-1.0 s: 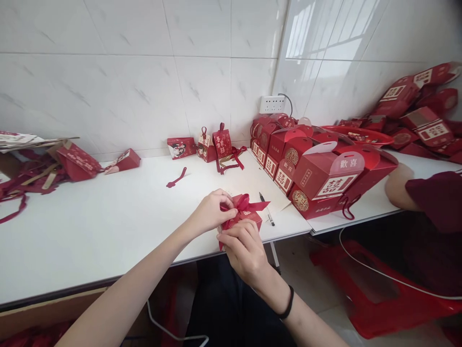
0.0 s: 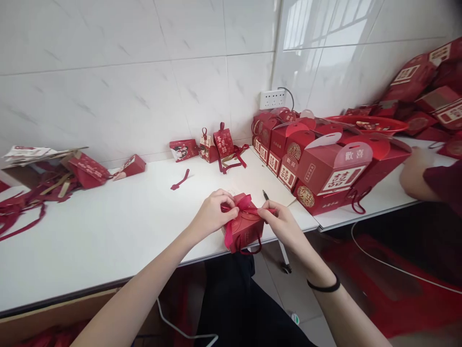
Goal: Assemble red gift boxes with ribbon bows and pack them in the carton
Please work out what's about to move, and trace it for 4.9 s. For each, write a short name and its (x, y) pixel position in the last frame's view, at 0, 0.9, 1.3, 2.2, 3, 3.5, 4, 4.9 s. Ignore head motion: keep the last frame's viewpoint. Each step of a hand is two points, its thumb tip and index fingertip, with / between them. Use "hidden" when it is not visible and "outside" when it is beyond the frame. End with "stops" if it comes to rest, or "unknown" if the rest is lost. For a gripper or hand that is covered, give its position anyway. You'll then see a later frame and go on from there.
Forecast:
right hand: (259, 208)/(265, 217) (247, 199)/(244, 199) (246, 197)/(244, 197) (262, 203)/(266, 208) (250, 193)/(245, 196) (243, 192)/(247, 203) (239, 196)/(242, 201) (242, 194)/(243, 195)

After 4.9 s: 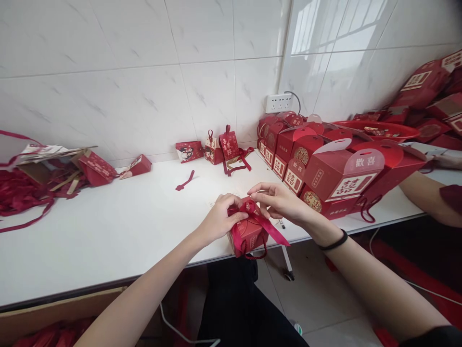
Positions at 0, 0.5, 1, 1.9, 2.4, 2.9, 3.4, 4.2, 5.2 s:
red gift box with ribbon bow: (248, 230) (248, 230) (247, 231) (247, 228) (245, 217) (244, 210) (245, 216) stops
left hand: (247, 213)/(242, 212) (247, 213)/(242, 209) (244, 205)/(244, 211) (247, 200)/(246, 211) (245, 201)/(248, 210) (230, 210)/(231, 207) (229, 214)/(234, 215) (223, 215)/(228, 224) (232, 210)/(230, 210)
right hand: (249, 197)/(249, 198) (249, 200)/(249, 201) (248, 201)/(246, 203) (243, 197)/(241, 200) (246, 194)/(243, 200) (262, 209)/(248, 201) (256, 202)/(265, 212) (256, 198)/(266, 212) (265, 226)/(257, 192)

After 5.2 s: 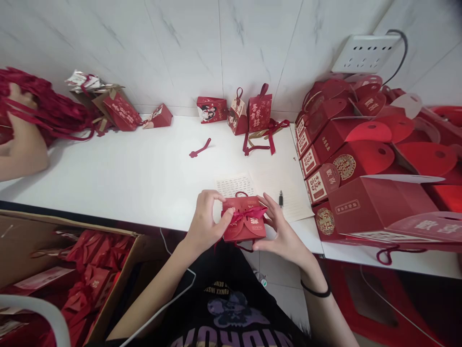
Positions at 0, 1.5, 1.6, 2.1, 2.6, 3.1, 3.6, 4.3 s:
red gift box with ribbon bow: (243, 219) (243, 216) (243, 216) (232, 218) (121, 260) (2, 329) outside outside
left hand: (230, 208)/(228, 207) (238, 227)/(243, 227) (240, 234)/(248, 234) (193, 221)/(193, 210) (150, 295)/(134, 227) outside outside outside
right hand: (255, 237)/(263, 194) (247, 236)/(258, 194) (247, 235)/(262, 195) (238, 237)/(252, 193) (130, 293)/(115, 220) outside/(16, 275) outside outside

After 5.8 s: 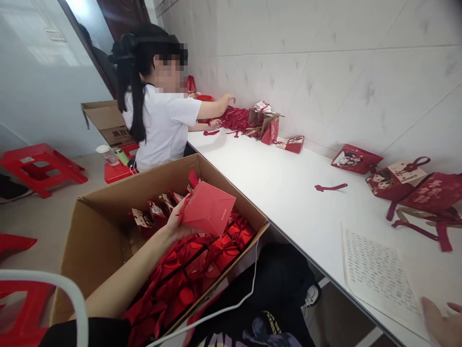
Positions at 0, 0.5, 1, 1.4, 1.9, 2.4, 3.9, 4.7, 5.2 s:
red gift box with ribbon bow: (207, 208) (192, 205) hidden hidden hidden hidden hidden hidden hidden
black and clear pen: hidden hidden (448, 337) (432, 338) outside outside outside hidden hidden
left hand: (193, 194)/(205, 204) (196, 207)/(188, 194) unknown

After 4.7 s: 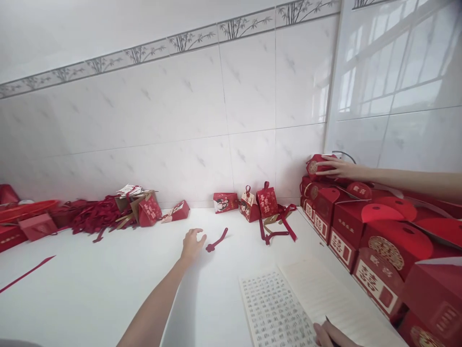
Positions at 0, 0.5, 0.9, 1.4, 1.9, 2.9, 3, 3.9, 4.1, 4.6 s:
black and clear pen: hidden hidden hidden hidden (308, 344) (295, 273) (295, 277) (295, 280) (296, 277) (299, 280)
short dark red strap: (217, 241) (224, 237) (262, 233) (262, 235) (262, 235) hidden hidden hidden hidden hidden
red cartoon couple gift box: (248, 206) (248, 206) (248, 206) (248, 205) (228, 259) (267, 273) (266, 277) (269, 286) stops
left hand: (203, 235)/(205, 233) (222, 246)/(225, 249) (255, 216)/(257, 218) (247, 194)/(251, 196) (232, 225)/(234, 228) (260, 249)/(255, 245) (260, 251)/(255, 244) (263, 257)/(270, 247) stops

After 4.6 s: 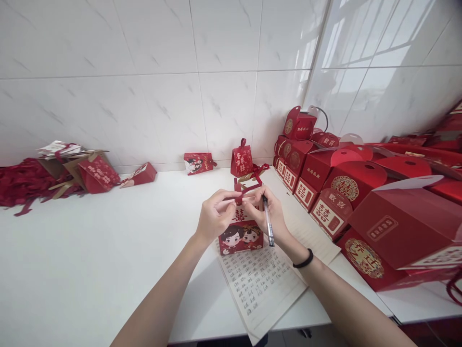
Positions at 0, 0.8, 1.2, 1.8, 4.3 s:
black and clear pen: (269, 221) (269, 219) (273, 220) outside hidden
right hand: (244, 201)/(257, 202) (246, 200)/(260, 202) (246, 205)/(260, 207) outside/(190, 337) unknown

